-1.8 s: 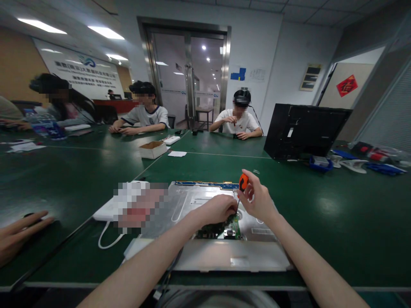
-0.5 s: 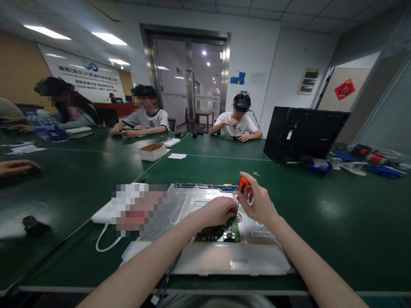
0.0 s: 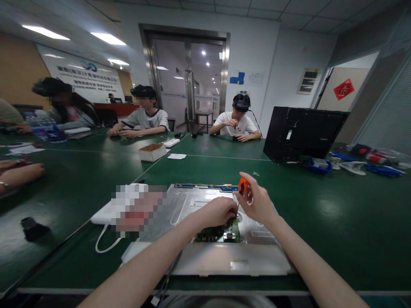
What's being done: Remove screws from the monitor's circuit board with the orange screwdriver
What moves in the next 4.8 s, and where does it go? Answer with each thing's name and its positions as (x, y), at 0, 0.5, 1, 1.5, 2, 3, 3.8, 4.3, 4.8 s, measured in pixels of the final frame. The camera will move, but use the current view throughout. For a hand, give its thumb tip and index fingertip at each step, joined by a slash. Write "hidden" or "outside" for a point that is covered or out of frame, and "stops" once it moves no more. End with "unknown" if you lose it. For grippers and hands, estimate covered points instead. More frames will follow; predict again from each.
right hand: (238, 194)/(238, 175) (236, 193)/(238, 177) (237, 192)/(237, 176) (239, 192)/(237, 175) (240, 193)/(237, 175) (237, 192)/(238, 176) (240, 190)/(244, 176) (241, 188)/(242, 179) (240, 189)/(246, 179)

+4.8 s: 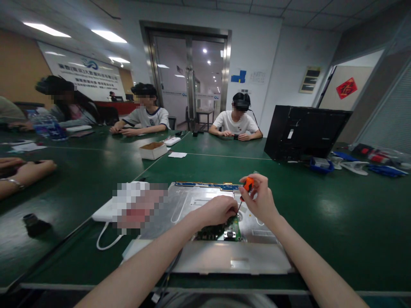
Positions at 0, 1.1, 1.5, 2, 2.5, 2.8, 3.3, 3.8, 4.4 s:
right hand: (241, 187)/(247, 178) (243, 187)/(240, 175) (241, 188)/(240, 176) (239, 188)/(244, 177) (241, 188)/(239, 174) (241, 189)/(241, 173) (242, 188)/(236, 173) (240, 187)/(238, 176) (240, 188)/(248, 178)

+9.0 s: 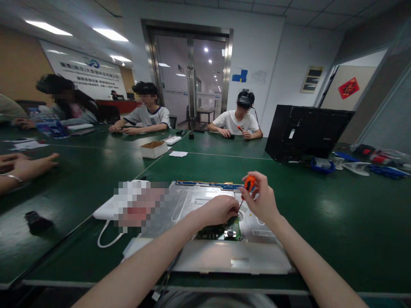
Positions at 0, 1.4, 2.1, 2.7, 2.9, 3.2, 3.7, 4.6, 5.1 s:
right hand: (242, 187)/(247, 175) (243, 187)/(241, 173) (242, 188)/(239, 171) (243, 187)/(242, 172) stops

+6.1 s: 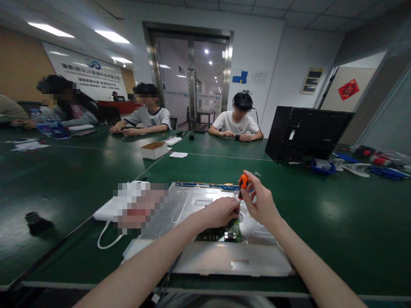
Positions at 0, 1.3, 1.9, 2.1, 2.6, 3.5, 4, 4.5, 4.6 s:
left hand: (235, 215)/(240, 216) (235, 215)/(238, 216) (234, 216)/(239, 215) (234, 216)/(235, 217) (234, 217)/(237, 217) (217, 191)/(216, 195) (206, 208)/(203, 205) (210, 203)/(213, 206) (218, 206)/(220, 208)

